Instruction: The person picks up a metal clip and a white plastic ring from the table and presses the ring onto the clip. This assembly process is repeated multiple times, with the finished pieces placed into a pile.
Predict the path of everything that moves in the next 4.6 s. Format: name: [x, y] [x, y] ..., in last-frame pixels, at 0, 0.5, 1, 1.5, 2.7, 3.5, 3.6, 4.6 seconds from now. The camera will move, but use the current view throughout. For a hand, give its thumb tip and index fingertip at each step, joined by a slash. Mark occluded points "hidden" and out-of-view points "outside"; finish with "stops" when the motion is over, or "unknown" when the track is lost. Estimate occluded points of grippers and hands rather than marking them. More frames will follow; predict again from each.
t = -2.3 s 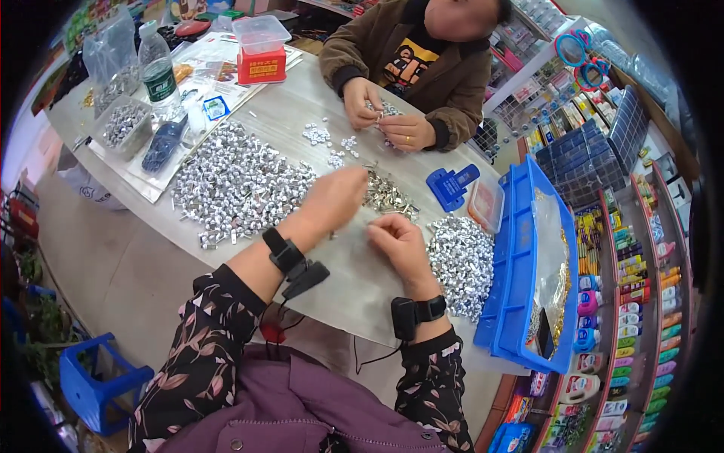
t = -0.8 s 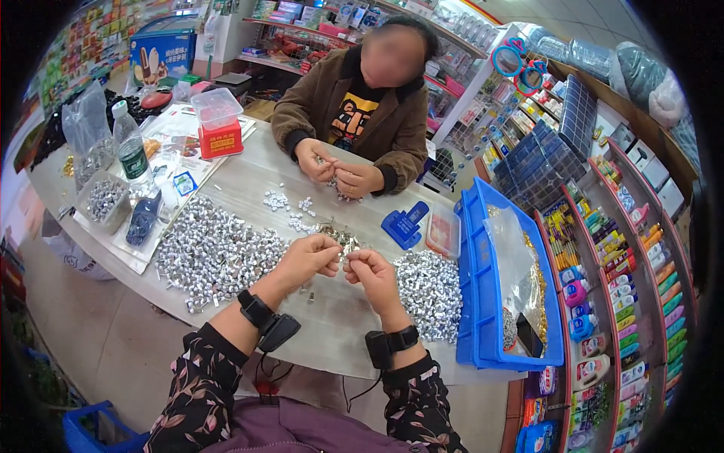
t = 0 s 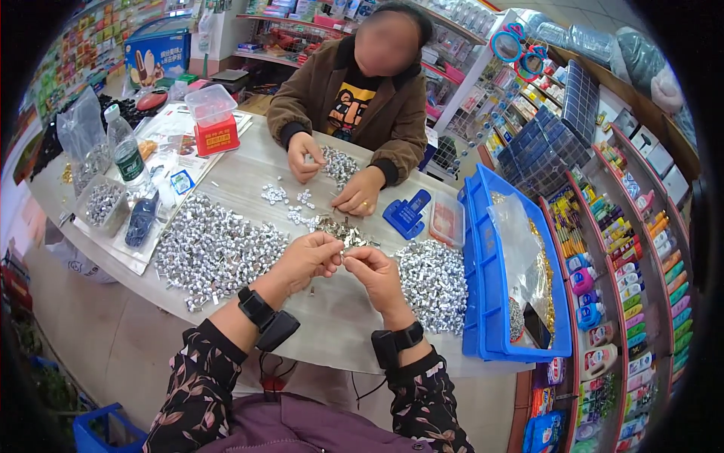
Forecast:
small metal clip: hidden hidden hidden [326, 245] [344, 249] [342, 248] [342, 248] hidden
left hand: [339, 243]/[338, 249] [346, 255]/[343, 255] [332, 242]/[327, 238] [309, 238]/[308, 236] [333, 237]/[338, 240] [335, 242]/[338, 244] [335, 242]/[338, 244] [308, 235]/[309, 231]
right hand: [349, 261]/[347, 256] [349, 263]/[347, 257] [340, 267]/[339, 264] [332, 260]/[335, 248] [356, 252]/[350, 245] [350, 255]/[347, 250] [348, 256]/[346, 250] [328, 287]/[325, 283]

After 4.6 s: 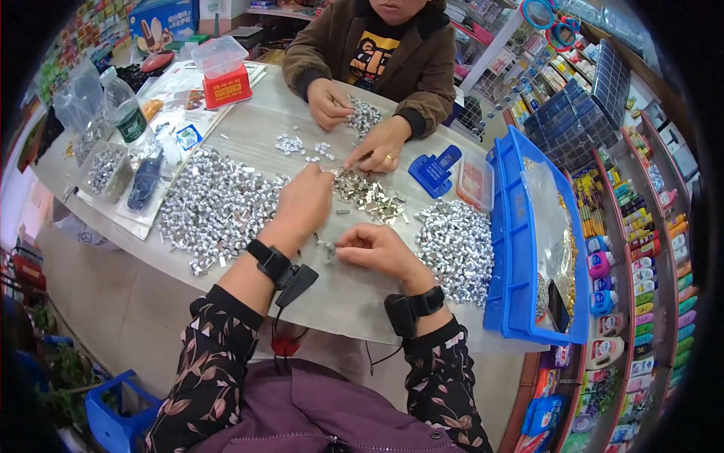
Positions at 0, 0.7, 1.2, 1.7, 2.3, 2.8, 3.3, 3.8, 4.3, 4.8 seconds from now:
left hand: [325, 187]/[325, 183] [325, 189]/[325, 187] [330, 191]/[324, 191] [366, 202]/[367, 198] [362, 198]/[366, 198] [370, 208]/[363, 205] [328, 192]/[326, 189] [326, 194]/[325, 190] [348, 190]/[345, 184] [342, 178]/[345, 178]
right hand: [344, 246]/[342, 240] [342, 218]/[345, 210] [347, 223]/[350, 217] [376, 212]/[375, 204] [373, 214]/[371, 207] [370, 211]/[368, 208] [343, 239]/[341, 233] [342, 211]/[346, 204] [346, 213]/[349, 209] [354, 211]/[358, 209]

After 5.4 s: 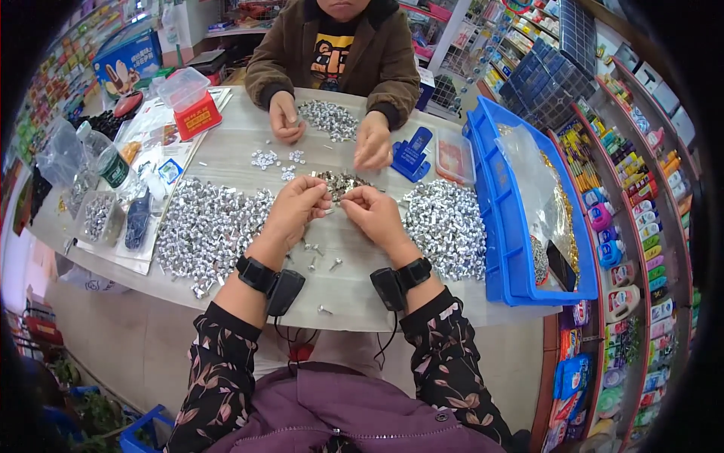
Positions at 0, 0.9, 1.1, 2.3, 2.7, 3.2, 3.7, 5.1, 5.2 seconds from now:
small metal clip: hidden hidden hidden [325, 208] [345, 191] [354, 203] [343, 198] stops
left hand: [322, 185]/[325, 184] [337, 194]/[338, 196] [341, 200]/[336, 198] [293, 194]/[293, 191] [323, 189]/[315, 188] [342, 190]/[346, 193] [339, 199]/[340, 197] [335, 197]/[341, 197] [334, 196]/[341, 196]
right hand: [343, 205]/[346, 201] [345, 204]/[344, 200] [343, 204]/[342, 203] [334, 216]/[339, 213] [352, 200]/[349, 197] [362, 202]/[358, 197] [350, 207]/[350, 202] stops

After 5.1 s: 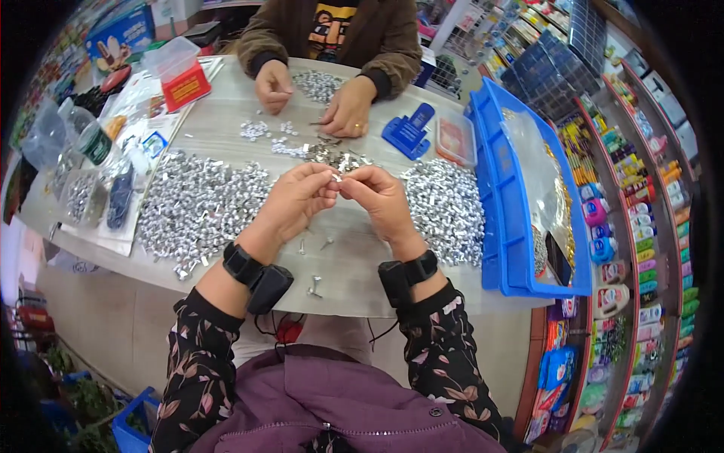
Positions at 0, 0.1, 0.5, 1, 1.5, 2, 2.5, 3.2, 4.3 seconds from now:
left hand: [327, 171]/[333, 172] [325, 170]/[332, 170] [331, 176]/[335, 176] [331, 180]/[330, 177] [329, 170]/[327, 173] [328, 172]/[332, 175] [332, 184]/[325, 182] [321, 181]/[313, 179] [283, 216]/[285, 208]
right hand: [345, 184]/[343, 180] [345, 185]/[343, 181] [343, 190]/[343, 186] [336, 189]/[335, 185] [333, 188]/[332, 182] [341, 187]/[338, 178] [332, 188]/[330, 187] [330, 186]/[330, 185] [311, 195]/[312, 181]

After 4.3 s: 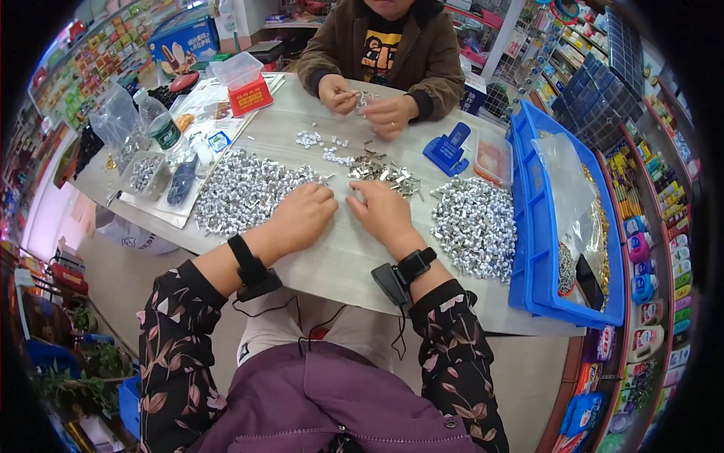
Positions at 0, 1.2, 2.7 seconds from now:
left hand: [327, 214]/[329, 207] [359, 163]/[358, 164] [363, 197]/[365, 193]
right hand: [354, 198]/[356, 187] [370, 196]/[372, 192] [372, 203]/[371, 194]

